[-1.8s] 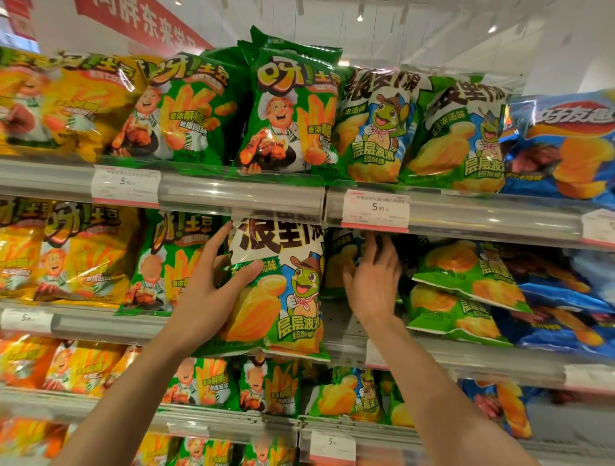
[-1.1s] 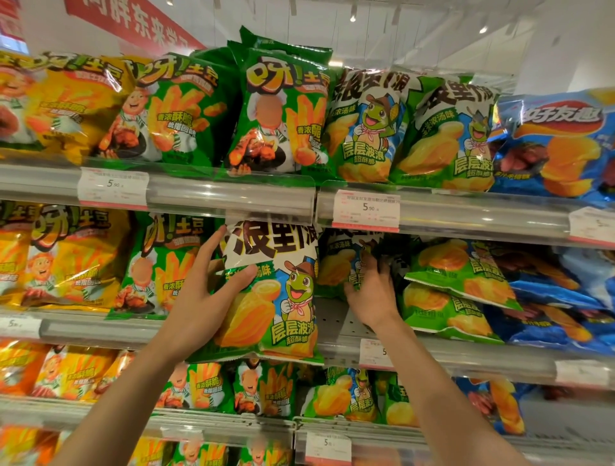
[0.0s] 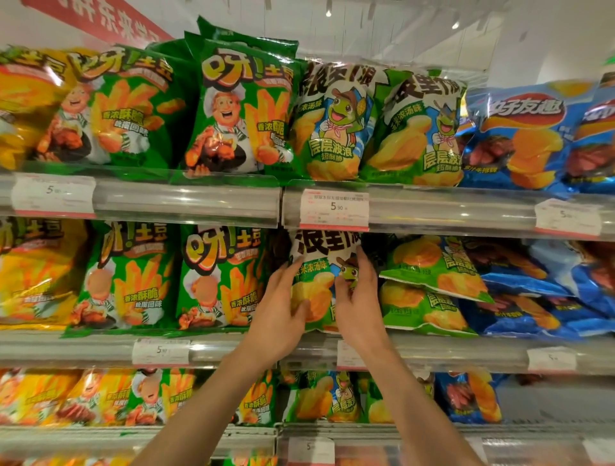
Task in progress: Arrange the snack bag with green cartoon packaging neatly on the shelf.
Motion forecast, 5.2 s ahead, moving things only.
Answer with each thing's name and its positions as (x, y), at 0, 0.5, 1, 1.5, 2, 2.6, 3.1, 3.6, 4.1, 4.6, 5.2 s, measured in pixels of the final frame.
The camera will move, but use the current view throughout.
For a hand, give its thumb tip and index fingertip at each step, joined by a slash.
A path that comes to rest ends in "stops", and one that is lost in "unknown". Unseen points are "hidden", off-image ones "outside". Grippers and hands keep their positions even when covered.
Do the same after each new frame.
green cartoon turtle snack bag: (432, 264) (432, 264) (432, 264) (432, 264) (438, 265) (439, 286) (375, 299) (337, 295) (331, 295) (335, 296) (397, 289)
green cartoon turtle snack bag: (423, 309) (423, 309) (423, 309) (423, 309) (423, 309) (423, 309) (410, 298) (400, 289) (392, 266) (391, 264) hidden
left hand: (308, 299)/(302, 254) (297, 306)/(287, 266) (278, 350)/(276, 328) (387, 321)/(378, 300) (426, 260)/(399, 249) (424, 276)/(399, 260) (370, 270)/(337, 241) (332, 267)/(294, 236) (323, 265)/(288, 235) (328, 269)/(291, 237) (357, 272)/(330, 245)
right hand: (342, 275)/(359, 245) (335, 297)/(343, 270) (397, 372)/(391, 354) (504, 351)/(493, 338) (493, 283)/(484, 282) (478, 266)/(480, 259) (424, 284)/(428, 263) (390, 277)/(422, 257) (382, 263)/(415, 233) (386, 262)/(412, 244) (422, 262)/(423, 254)

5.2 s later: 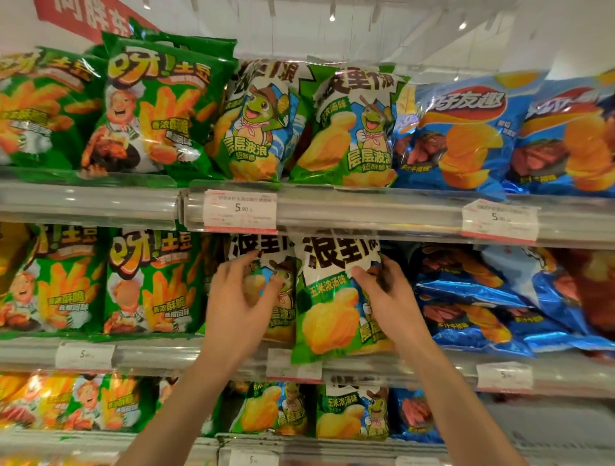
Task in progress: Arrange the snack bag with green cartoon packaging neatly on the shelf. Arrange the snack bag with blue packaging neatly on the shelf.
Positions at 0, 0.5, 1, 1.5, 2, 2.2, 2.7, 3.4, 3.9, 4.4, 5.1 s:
blue potato chip bag: (463, 276) (463, 276) (463, 276) (463, 276) (463, 276) (463, 276) (466, 275) (451, 293) (439, 295) (388, 298) (360, 296)
blue potato chip bag: (468, 325) (468, 325) (468, 325) (468, 325) (468, 325) (468, 325) (468, 325) (468, 325) (468, 325) (450, 305) (434, 288)
blue potato chip bag: (543, 286) (543, 286) (543, 286) (543, 286) (543, 286) (543, 286) (531, 276) (540, 281) stops
left hand: (280, 277)/(257, 248) (279, 298)/(249, 260) (263, 307)/(247, 273) (296, 372)/(296, 346) (434, 353)/(422, 331) (445, 325)/(427, 306) (455, 265)/(419, 251) (443, 313)/(426, 290) (456, 281)/(402, 252) (404, 291)/(356, 244) (368, 285)/(323, 238)
right hand: (356, 268)/(363, 259) (311, 310)/(372, 263) (330, 302)/(359, 269) (392, 399)/(388, 385) (535, 381)/(527, 369) (557, 363)/(549, 352) (538, 298)/(535, 269) (517, 281)/(512, 287) (490, 295)/(482, 290) (457, 284)/(455, 278) (433, 288)/(453, 261)

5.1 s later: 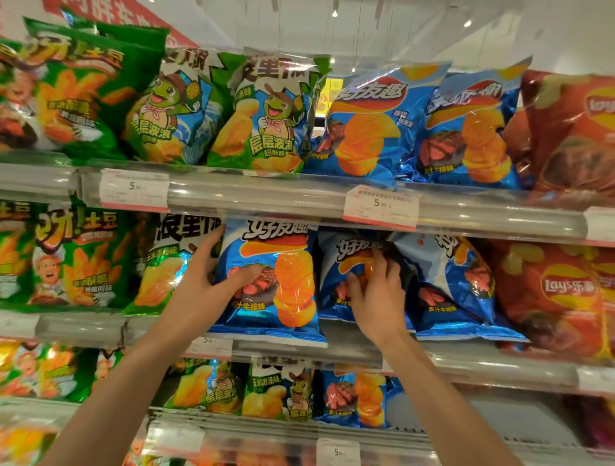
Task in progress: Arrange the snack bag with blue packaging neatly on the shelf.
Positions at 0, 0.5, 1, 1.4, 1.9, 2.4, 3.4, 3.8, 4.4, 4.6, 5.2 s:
blue potato chip bag: (272, 279) (273, 282) (282, 284) (342, 277) (347, 283) (359, 285) (350, 279) stops
blue potato chip bag: (452, 272) (452, 272) (452, 272) (452, 272) (452, 272) (446, 273) (451, 284) (430, 297) (371, 301) (389, 298) (381, 292)
blue potato chip bag: (461, 320) (461, 320) (461, 320) (461, 320) (461, 320) (461, 320) (461, 320) (461, 320) (461, 320) (461, 320) (440, 292)
left hand: (256, 265)/(225, 219) (259, 269)/(230, 222) (270, 273)/(242, 225) (335, 272)/(306, 232) (340, 286)/(322, 250) (350, 283)/(345, 264) (438, 270)/(414, 246) (411, 274)/(407, 255) (369, 293)/(343, 260) (384, 295)/(362, 264) (385, 276)/(354, 250)
right hand: (350, 275)/(374, 251) (342, 290)/(369, 249) (353, 277)/(377, 255) (367, 281)/(369, 270) (367, 295)/(371, 281) (479, 292)/(476, 284) (493, 272)/(493, 258) (460, 278)/(451, 286) (398, 303)/(407, 302) (426, 298)/(424, 296) (430, 287)/(465, 268)

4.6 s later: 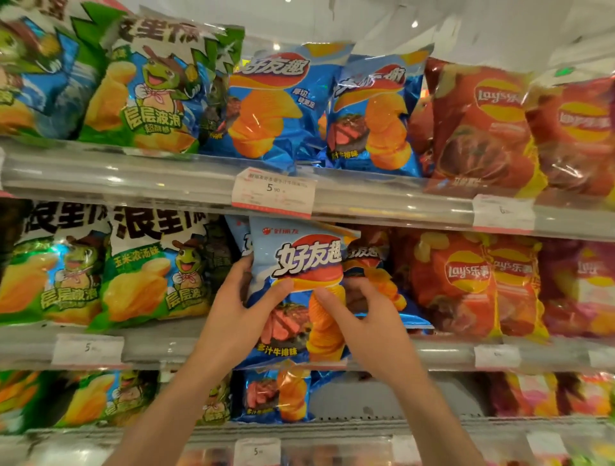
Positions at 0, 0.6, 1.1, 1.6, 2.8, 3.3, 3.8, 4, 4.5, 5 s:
blue potato chip bag: (298, 290) (290, 284) (267, 281) (326, 290) (358, 277) stops
blue potato chip bag: (380, 283) (360, 282) (336, 261) hidden hidden hidden hidden hidden hidden hidden
left hand: (288, 287)/(267, 255) (285, 268)/(259, 240) (260, 264)/(236, 236) (331, 277)/(293, 248) (306, 312)/(297, 290) (334, 375)/(327, 355) (344, 304)/(336, 283) (362, 275)/(335, 244) (350, 249)/(319, 223) (348, 251)/(320, 227)
right hand: (325, 289)/(330, 287) (349, 276)/(385, 256) (330, 258)/(362, 234) (353, 271)/(355, 254) (404, 316)/(412, 292) (435, 381)/(432, 361) (417, 326)/(416, 311) (389, 267)/(387, 259) (374, 242)/(376, 240) (389, 236)/(379, 245)

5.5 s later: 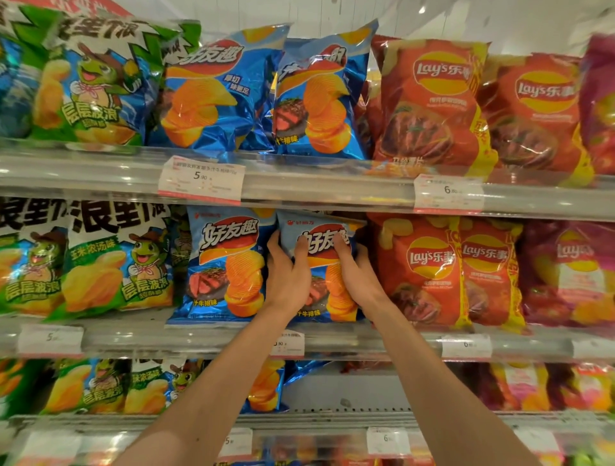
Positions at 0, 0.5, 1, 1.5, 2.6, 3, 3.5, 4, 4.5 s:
left hand: (302, 234)/(279, 225) (306, 240)/(284, 221) (310, 245)/(293, 219) (315, 269)/(305, 232) (163, 316)/(171, 298) (161, 299)/(163, 270) (210, 234)/(206, 231) (204, 227)/(204, 222) (209, 232)/(201, 228)
right hand: (338, 233)/(346, 237) (346, 234)/(362, 239) (343, 240)/(361, 223) (341, 277)/(356, 239) (310, 359)/(309, 344) (269, 326)/(270, 315) (248, 233)/(255, 242) (247, 231)/(255, 229) (246, 240)/(261, 242)

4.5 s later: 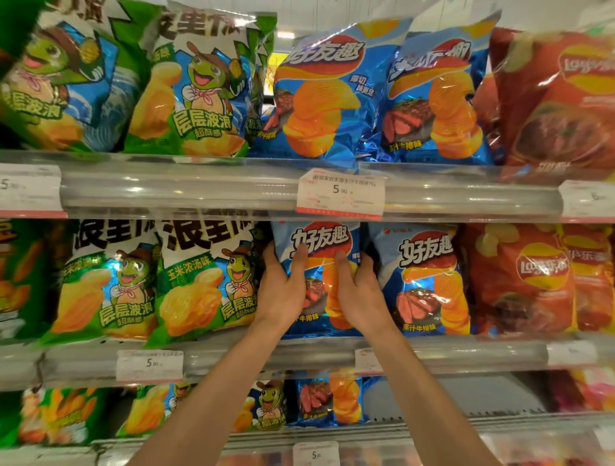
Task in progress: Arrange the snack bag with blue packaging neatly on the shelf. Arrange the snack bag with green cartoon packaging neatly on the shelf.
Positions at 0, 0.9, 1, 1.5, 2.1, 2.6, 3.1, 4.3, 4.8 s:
green cartoon turtle snack bag: (205, 279) (205, 279) (205, 279) (205, 279) (205, 279) (207, 278) (219, 272) (232, 277) (225, 277)
left hand: (300, 243)/(281, 238) (343, 286)/(289, 227) (344, 286)/(292, 227) (325, 279)/(298, 232) (178, 324)/(180, 302) (165, 275)/(155, 240) (185, 261)/(158, 231) (206, 221)/(184, 221) (207, 237)/(169, 210)
right hand: (341, 251)/(345, 251) (396, 285)/(432, 251) (400, 280)/(434, 247) (408, 290)/(426, 267) (339, 361)/(339, 347) (231, 270)/(244, 259) (230, 249)/(234, 248) (239, 229)/(263, 228) (284, 263)/(306, 238)

